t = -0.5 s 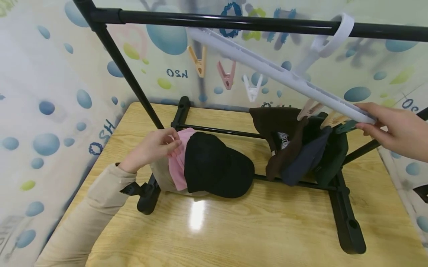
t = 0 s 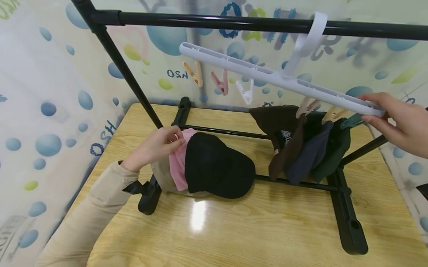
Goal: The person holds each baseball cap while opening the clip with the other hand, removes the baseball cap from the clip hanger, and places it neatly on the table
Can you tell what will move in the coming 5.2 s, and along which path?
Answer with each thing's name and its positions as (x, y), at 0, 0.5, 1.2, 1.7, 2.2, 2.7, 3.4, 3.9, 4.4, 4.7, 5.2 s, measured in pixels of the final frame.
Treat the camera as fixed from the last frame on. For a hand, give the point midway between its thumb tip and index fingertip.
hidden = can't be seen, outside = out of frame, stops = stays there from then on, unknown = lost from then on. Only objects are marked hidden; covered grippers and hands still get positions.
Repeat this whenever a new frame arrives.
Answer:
lavender clip hanger: (284, 81) (272, 82) (261, 81) (257, 80) (257, 79) (256, 80) (256, 83) (251, 83) (259, 79) (260, 79) (263, 84)
brown baseball cap: (283, 139) (279, 139) (267, 136) (262, 135) stops
navy baseball cap: (308, 153) (305, 153) (293, 150) (288, 149) (284, 149) (283, 150) (285, 151) (279, 151) (277, 156) stops
dark green baseball cap: (333, 148) (332, 149) (321, 145) (316, 145) (314, 146) (313, 147) (314, 149) (308, 148) (307, 163) stops
left hand: (180, 143) (195, 138) (228, 137) (256, 145) (267, 135) (261, 137) (266, 137) (261, 136) stops
right hand: (357, 105) (356, 97) (346, 96) (339, 97) (337, 104) (336, 106) (344, 104) (321, 109) (287, 116) stops

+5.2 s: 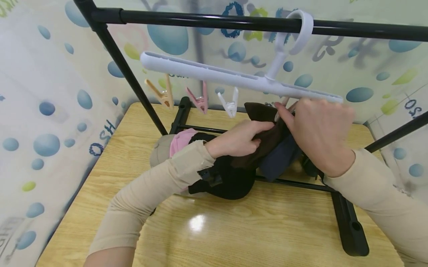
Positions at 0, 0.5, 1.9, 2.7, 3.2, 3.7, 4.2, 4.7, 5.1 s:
lavender clip hanger: (266, 85) (265, 84) (260, 85) (263, 70) (262, 68) (269, 70) (270, 78) (285, 85) (286, 86)
brown baseball cap: (265, 136) (265, 135) (261, 132) (264, 135) (262, 138) (245, 156) (241, 154) (233, 160) (236, 166)
navy baseball cap: (280, 156) (282, 154) (278, 151) (279, 156) (280, 157) (277, 138) (281, 140) (298, 143) (299, 144)
dark green baseball cap: (308, 165) (310, 160) hidden hidden hidden hidden (302, 155) (321, 155) (324, 147)
left hand: (265, 135) (263, 134) (257, 134) (254, 136) (252, 141) (244, 146) (239, 144) (222, 144) (212, 156)
right hand: (290, 114) (293, 104) (281, 98) (289, 91) (289, 89) (298, 91) (300, 99) (318, 98) (329, 99)

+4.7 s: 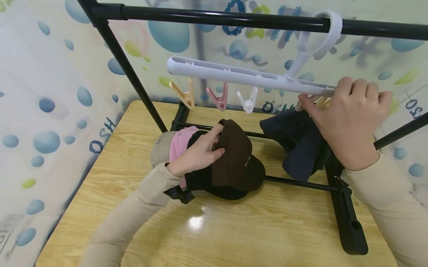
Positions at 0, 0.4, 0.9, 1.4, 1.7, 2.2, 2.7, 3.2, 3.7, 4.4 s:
lavender clip hanger: (288, 84) (288, 84) (281, 78) (274, 77) (270, 75) (251, 72) (242, 71) (238, 74) (234, 77) (233, 77)
brown baseball cap: (235, 159) (238, 165) (238, 166) (237, 171) stops
navy baseball cap: (300, 142) (301, 144) (299, 145) (301, 144) (298, 140) (281, 139) (269, 141) (270, 144) (273, 142) (274, 142)
dark green baseball cap: (323, 154) (325, 146) (325, 148) (334, 147) (335, 144) (313, 141) (299, 144) (297, 146) (296, 150) (293, 156)
left hand: (223, 142) (213, 154) (209, 154) (204, 149) (211, 150) (245, 142) (279, 139) (274, 137) (275, 133) (269, 139)
right hand: (320, 97) (331, 98) (341, 107) (358, 95) (360, 90) (338, 95) (321, 102) (315, 104) (313, 102) (308, 120)

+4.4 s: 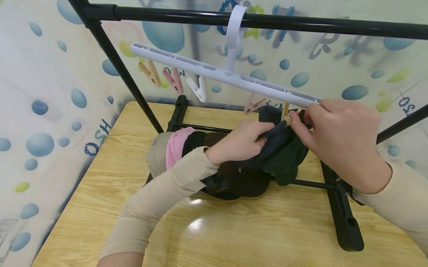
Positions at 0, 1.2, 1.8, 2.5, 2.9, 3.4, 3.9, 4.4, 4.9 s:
navy baseball cap: (270, 141) (267, 142) (268, 143) (258, 146) (248, 150) (242, 157) (247, 164) (258, 166) (254, 170)
dark green baseball cap: (289, 154) (284, 160) (285, 161) (284, 155) (281, 137) (271, 135) (272, 138) (279, 136) (278, 133)
left hand: (265, 139) (261, 141) (260, 140) (245, 144) (232, 153) (231, 150) (247, 152) (244, 147) (231, 151)
right hand: (303, 119) (287, 111) (286, 104) (280, 98) (287, 97) (284, 104) (282, 105) (285, 105) (291, 110)

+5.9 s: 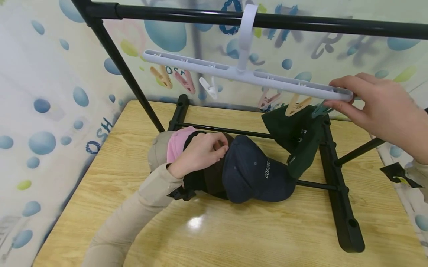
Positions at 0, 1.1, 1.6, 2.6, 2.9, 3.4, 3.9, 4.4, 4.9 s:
dark green baseball cap: (299, 136) (299, 147) (296, 152) (295, 157) (295, 162) (295, 163) (293, 164) (293, 169) (285, 174)
left hand: (224, 148) (290, 146) (300, 149) (297, 149) (297, 152) (296, 153) (295, 153) (294, 160) (286, 158)
right hand: (327, 97) (332, 108) (323, 110) (325, 125) (328, 125) (327, 129) (323, 125) (327, 115) (324, 119)

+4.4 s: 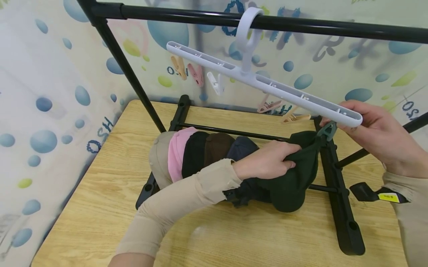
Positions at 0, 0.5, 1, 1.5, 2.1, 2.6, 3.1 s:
lavender clip hanger: (245, 76) (237, 72) (235, 74) stops
dark green baseball cap: (295, 171) (287, 175) (285, 173) (283, 171) (282, 167) (287, 173) (277, 175)
left hand: (296, 161) (288, 159) (284, 159) (283, 155) (283, 144) (276, 154) (256, 157)

